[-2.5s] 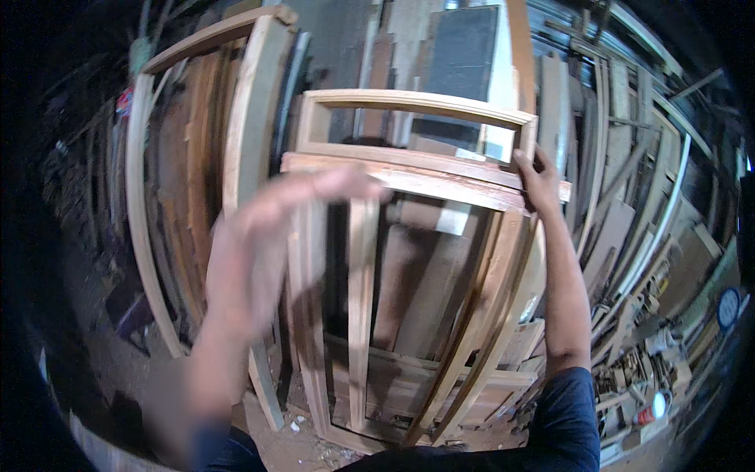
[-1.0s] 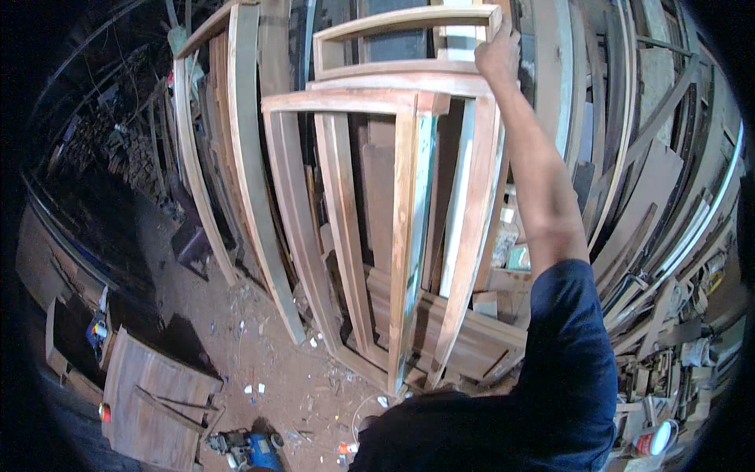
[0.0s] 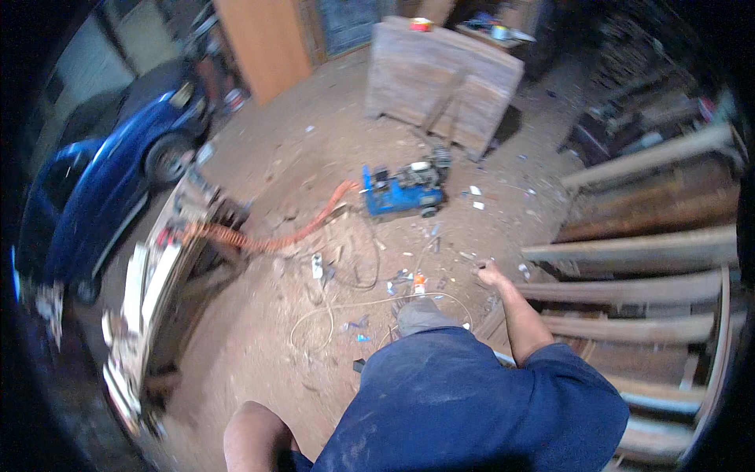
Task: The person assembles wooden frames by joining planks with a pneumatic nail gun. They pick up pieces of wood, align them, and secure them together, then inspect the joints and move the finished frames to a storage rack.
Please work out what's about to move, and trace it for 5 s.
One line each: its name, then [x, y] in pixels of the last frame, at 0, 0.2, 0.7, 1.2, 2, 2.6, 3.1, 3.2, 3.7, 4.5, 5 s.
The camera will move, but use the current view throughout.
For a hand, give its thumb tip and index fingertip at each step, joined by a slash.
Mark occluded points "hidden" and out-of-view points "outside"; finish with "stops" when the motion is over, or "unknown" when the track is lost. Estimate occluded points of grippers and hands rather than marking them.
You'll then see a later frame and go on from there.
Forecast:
right hand: [472, 272]/[476, 265] [448, 271]/[449, 270] [367, 245]/[371, 239] [565, 368]/[570, 367] unknown

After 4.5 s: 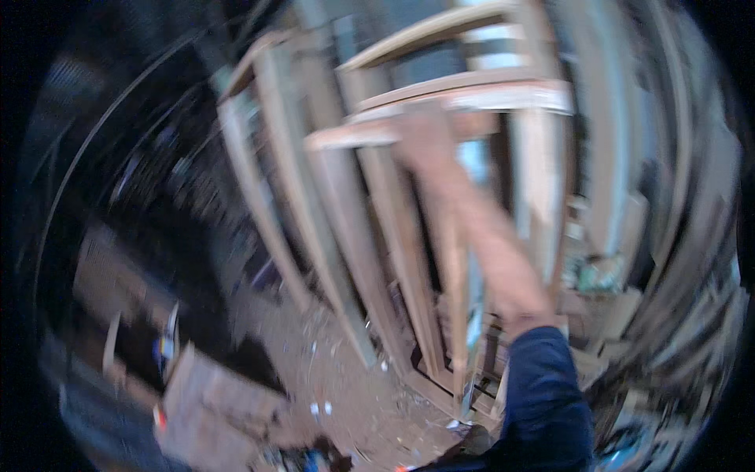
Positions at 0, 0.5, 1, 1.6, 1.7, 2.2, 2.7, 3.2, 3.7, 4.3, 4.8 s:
left hand: [349, 457]/[351, 460] outside outside unknown
right hand: [396, 133]/[399, 127] [402, 446]/[399, 440] outside outside outside unknown

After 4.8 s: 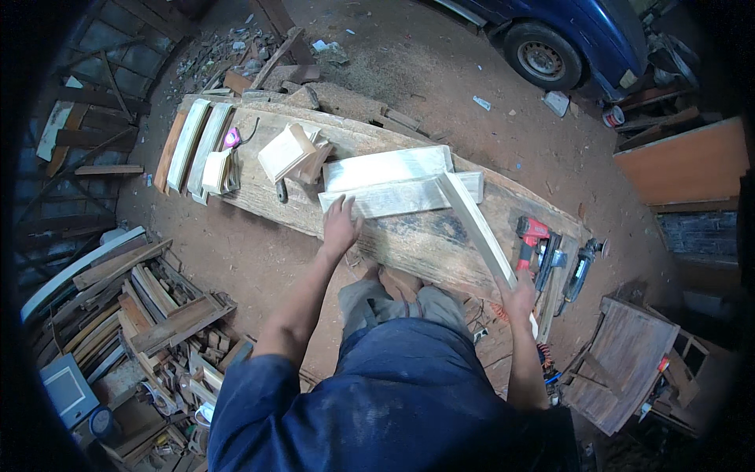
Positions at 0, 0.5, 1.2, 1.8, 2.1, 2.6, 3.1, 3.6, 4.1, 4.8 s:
long pale wooden plank: [484, 242] [473, 280] [451, 309] [415, 231] [408, 231] [413, 242] stops
long pale wooden plank: [402, 195] [421, 218] [416, 232] [421, 247] [417, 245] [412, 258] hidden hidden hidden hidden
short wooden block: [285, 152] [285, 152] [285, 152] [285, 152] [285, 152] [285, 152] [291, 148] [316, 162] [408, 239] [436, 248]
left hand: [360, 220]/[351, 201] [372, 255]/[372, 242] [361, 247]/[361, 245] [344, 249]/[326, 229] [343, 240]/[333, 242] [347, 231]/[330, 217] [302, 165]/[283, 131] [325, 191]/[307, 145] [400, 248]/[396, 225] [408, 228]/[414, 222]
right hand: [497, 279]/[513, 276] [474, 331]/[487, 334] [473, 343]/[484, 332] [439, 260]/[442, 247] [471, 227]/[491, 215] [471, 256]/[492, 256] [468, 272]/[485, 269] [407, 270]/[421, 261] [421, 248]/[421, 234] [441, 265]/[434, 253]

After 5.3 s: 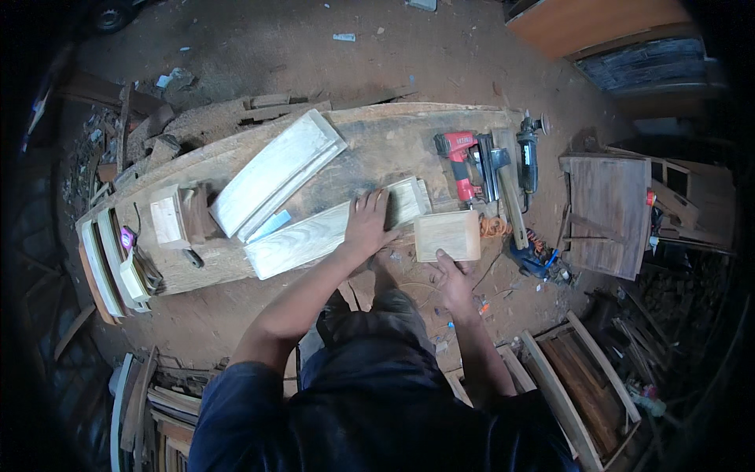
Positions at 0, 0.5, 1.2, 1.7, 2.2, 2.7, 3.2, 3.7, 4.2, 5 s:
red pneumatic nail gun: [465, 163] [465, 163] [465, 163] [465, 163] [465, 163] [465, 163] [465, 163] [465, 163] [465, 163] [475, 195]
long pale wooden plank: [333, 229] [336, 233] [335, 237] [335, 239] [335, 239] [336, 239] [331, 237] [316, 234] stops
short wooden block: [447, 236] [456, 220] [432, 214] [433, 210] [436, 211] [435, 214] [417, 219] [408, 214] stops
left hand: [394, 230]/[384, 192] [407, 231]/[399, 185] [420, 223]/[415, 180] [420, 219]/[413, 181] [423, 222]/[415, 181] [421, 223]/[421, 181] [413, 218]/[411, 186] [409, 220]/[406, 189] [410, 226]/[404, 192] [413, 228]/[404, 190]
right hand: [441, 254]/[442, 242] [445, 236]/[448, 227] [422, 229]/[426, 221] [422, 225]/[428, 216] [428, 230]/[432, 221] [424, 228]/[429, 220] [409, 234]/[424, 212] [409, 231]/[423, 208] [447, 189]/[467, 161] [476, 204]/[473, 208]

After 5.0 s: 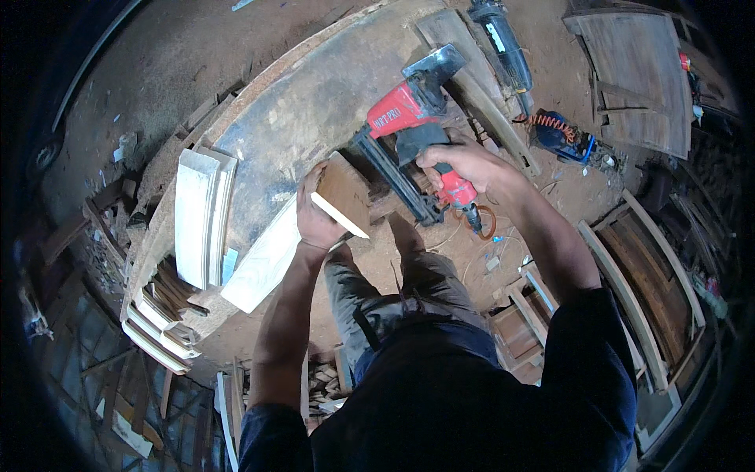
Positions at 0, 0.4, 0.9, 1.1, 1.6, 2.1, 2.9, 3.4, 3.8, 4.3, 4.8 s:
red pneumatic nail gun: [413, 147] [398, 153] [396, 153] [392, 155] [398, 159] [406, 169] [413, 181] [419, 186] [426, 168] [385, 124] [384, 130]
long pale wooden plank: [274, 248] hidden hidden hidden hidden hidden hidden hidden hidden [242, 289] [222, 292]
short wooden block: [342, 198] hidden hidden hidden hidden hidden hidden hidden hidden [291, 229] [152, 313]
right hand: [420, 159]/[423, 162] [409, 154]/[425, 167] [407, 155]/[422, 168] [406, 157]/[422, 169] [411, 165]/[425, 175] [417, 176]/[430, 187] [427, 190]/[439, 200] [431, 196]/[442, 204] [434, 186]/[435, 192] [380, 147]/[386, 107] [249, 275]/[254, 241]

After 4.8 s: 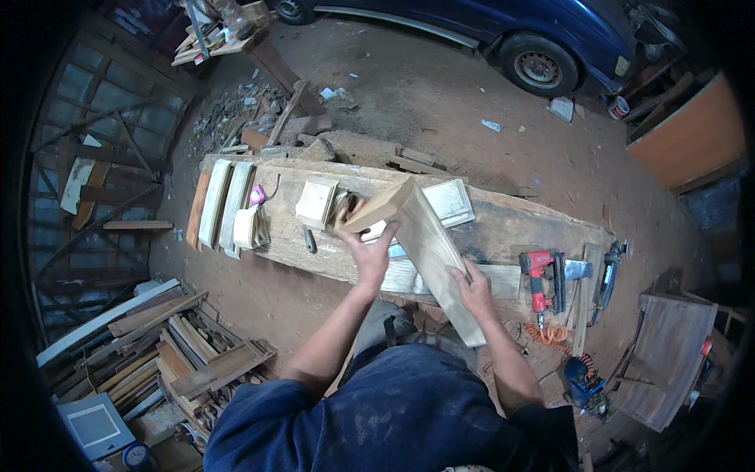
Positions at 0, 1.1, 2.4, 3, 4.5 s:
long pale wooden plank: [439, 260] [428, 279] [433, 279] [433, 281] [445, 276]
short wooden block: [376, 209] [344, 270] stops
short wooden block: [315, 201] [316, 199] [512, 297] [514, 292] [499, 288]
left hand: [393, 223]/[363, 206] [324, 224]/[298, 200] [497, 305]/[511, 267] [499, 300]/[508, 267] [491, 288]/[499, 270]
right hand: [453, 271]/[461, 261] [448, 289]/[438, 266] [498, 307]/[503, 303] [498, 302]/[506, 297] [488, 303]/[507, 287]

